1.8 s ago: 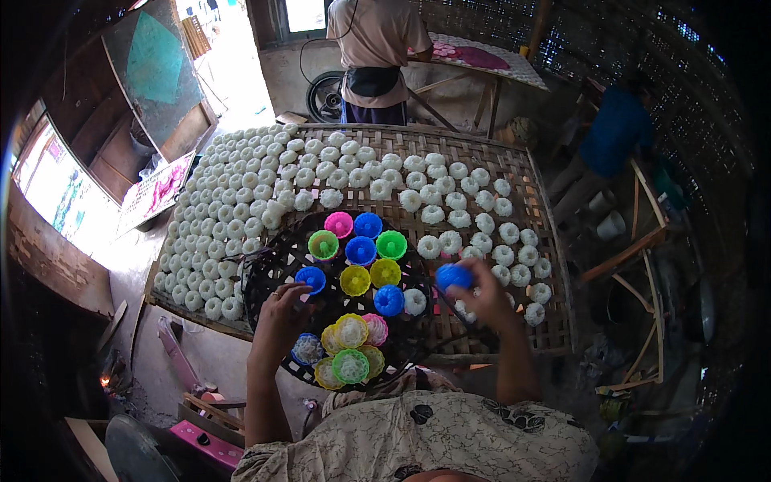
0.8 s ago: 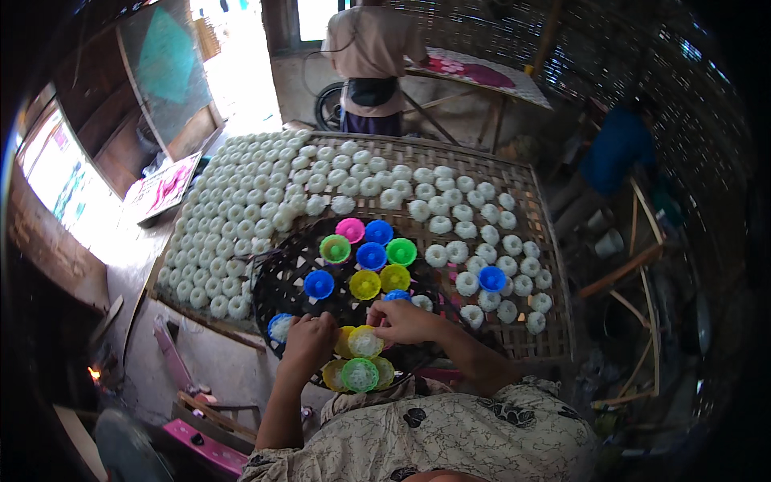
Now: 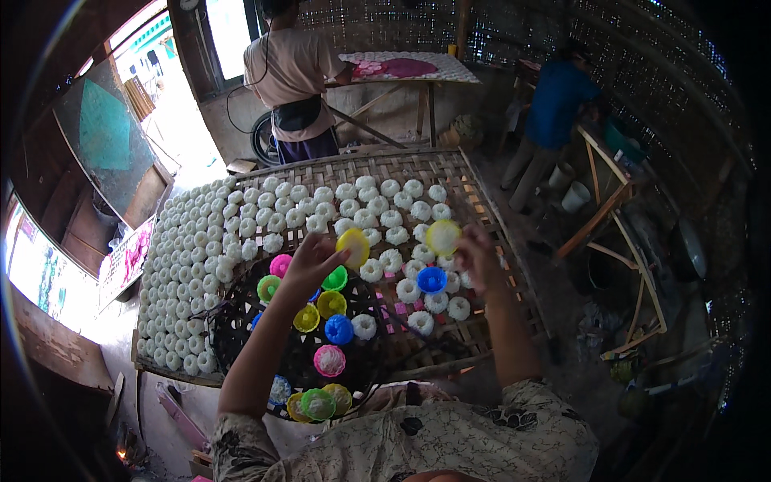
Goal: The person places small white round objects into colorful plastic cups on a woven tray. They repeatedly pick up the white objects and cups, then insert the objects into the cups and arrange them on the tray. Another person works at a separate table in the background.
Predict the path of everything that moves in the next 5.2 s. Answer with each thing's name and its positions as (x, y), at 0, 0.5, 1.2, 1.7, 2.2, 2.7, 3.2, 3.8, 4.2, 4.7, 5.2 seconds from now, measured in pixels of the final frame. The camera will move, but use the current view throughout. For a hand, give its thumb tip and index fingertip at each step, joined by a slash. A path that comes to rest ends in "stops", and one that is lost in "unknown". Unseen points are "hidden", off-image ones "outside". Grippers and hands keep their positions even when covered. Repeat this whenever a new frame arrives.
yellow plastic cup: (353, 248) (468, 208) (271, 286) (267, 322) stops
yellow plastic cup: (443, 237) (484, 215) (429, 278) (306, 308) (302, 315) stops
blue plastic cup: (244, 373) (244, 373) (244, 373) (244, 373) (252, 372) (242, 358) (240, 323) (242, 307) (258, 307) (477, 256) (460, 273)
blue plastic cup: (278, 388) (278, 388) (278, 388) (278, 388) (278, 390) (275, 384) (273, 387) (269, 396) (311, 338) (552, 204) (520, 234)
left hand: (347, 251)/(334, 247) (463, 218)/(465, 195) (262, 290)/(261, 277) (239, 338)/(225, 327) (243, 371)/(240, 373) (228, 357)/(226, 361) (220, 329)/(227, 332) (218, 317)/(226, 313) (239, 320)/(239, 310) (474, 282)/(463, 263) (458, 293)/(448, 269)
right hand: (455, 241)/(462, 237) (483, 224)/(492, 216) (427, 271)/(425, 263) (306, 297)/(304, 286) (281, 379)/(284, 372) (277, 377)/(279, 367) (281, 379)/(280, 374) (270, 382)/(276, 383) (317, 336)/(321, 327) (533, 223)/(545, 223) (520, 241)/(527, 233)

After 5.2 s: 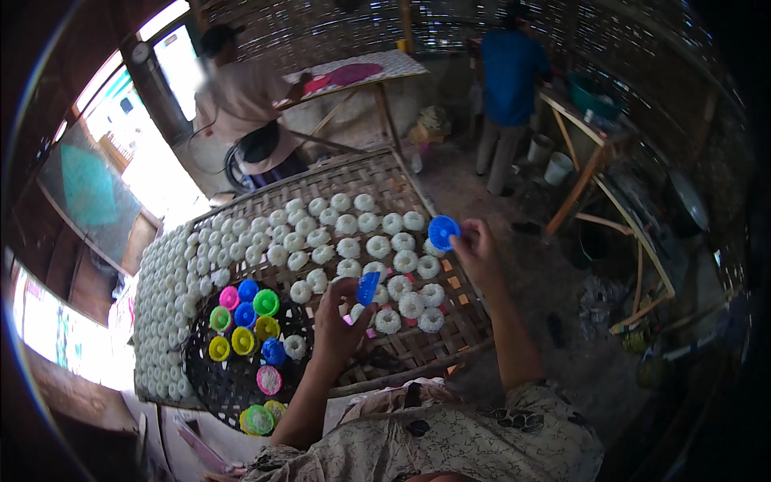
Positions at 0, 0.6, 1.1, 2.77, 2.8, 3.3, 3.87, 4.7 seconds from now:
blue plastic cup: (367, 288) (218, 342) stops
blue plastic cup: (443, 233) (270, 319) (240, 340) stops
green plastic cup: (259, 419) (259, 419) (259, 419) (313, 340) (296, 346) (238, 369) stops
pink plastic cup: (269, 380) (269, 380) (271, 383) (400, 297) (385, 305) (261, 366) stops
yellow plastic cup: (247, 422) (247, 422) (247, 422) (247, 422) (247, 422) (247, 422) (256, 420) (248, 395)
yellow plastic cup: (275, 412) (275, 412) (275, 412) (275, 412) (275, 412) (275, 412) (275, 412) (299, 362)
white round rice cake: (295, 347) (295, 347) (295, 347) hidden hidden (302, 344) (358, 284) (354, 290)
left hand: (372, 308)/(354, 285) (214, 346)/(210, 341) (253, 413)/(247, 396) (314, 349)/(301, 333) (291, 353)/(280, 339) (236, 404)/(225, 396) (251, 421)/(247, 422) (236, 395)/(244, 397)
right hand: (450, 239)/(459, 228) (280, 315)/(277, 305) (280, 385)/(263, 384) (426, 287)/(421, 283) (401, 294)/(396, 292) (299, 339)/(298, 330) (359, 286)/(352, 269) (295, 365)/(295, 349)

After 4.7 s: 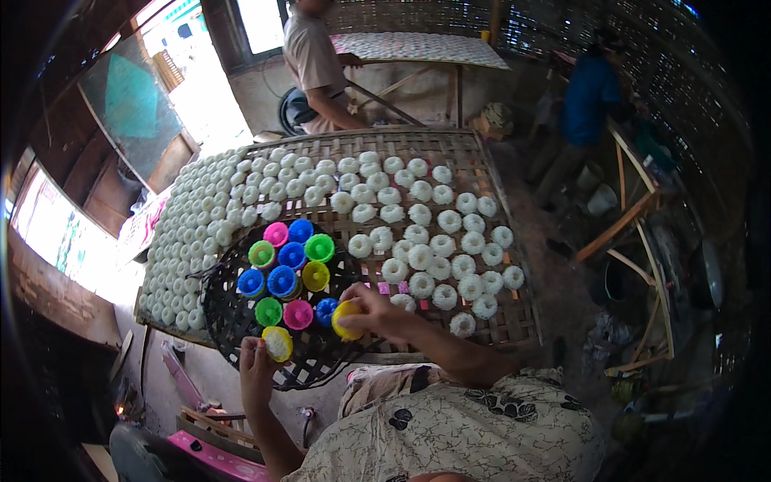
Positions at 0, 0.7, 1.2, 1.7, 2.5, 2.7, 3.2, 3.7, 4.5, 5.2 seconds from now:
pink plastic cup: (298, 315) (298, 315) (298, 315) (298, 315) (298, 315) (298, 315) (298, 315) (298, 315) (298, 315) (277, 286)
yellow plastic cup: (277, 343) (487, 300) (495, 332) (501, 335) (254, 296) (251, 315) (292, 311) (298, 308) stops
yellow plastic cup: (348, 319) (554, 299) (536, 303) (555, 300) (377, 298) (296, 273) (280, 279) (280, 279) (280, 279) hidden
blue plastic cup: (328, 312) (328, 312) (328, 312) (328, 312) (328, 312) (328, 312) (330, 312) (324, 306) (308, 312) (282, 279)
left hand: (259, 340)/(267, 343) (489, 309)/(486, 283) (494, 350)/(511, 319) (502, 349)/(515, 317) (239, 297)/(249, 280) (238, 305)/(240, 307) (269, 305)/(259, 306) (255, 313)/(240, 301) (271, 297)/(258, 282) (263, 293)/(252, 279)
right hand: (342, 321)/(342, 304) (561, 300)/(557, 294) (525, 307)/(542, 303) (550, 302)/(562, 299) (378, 287)/(377, 278) (301, 266)/(309, 258) (339, 325)/(332, 294) (323, 298)/(322, 286) (310, 301)/(320, 297) (279, 274)/(293, 263)

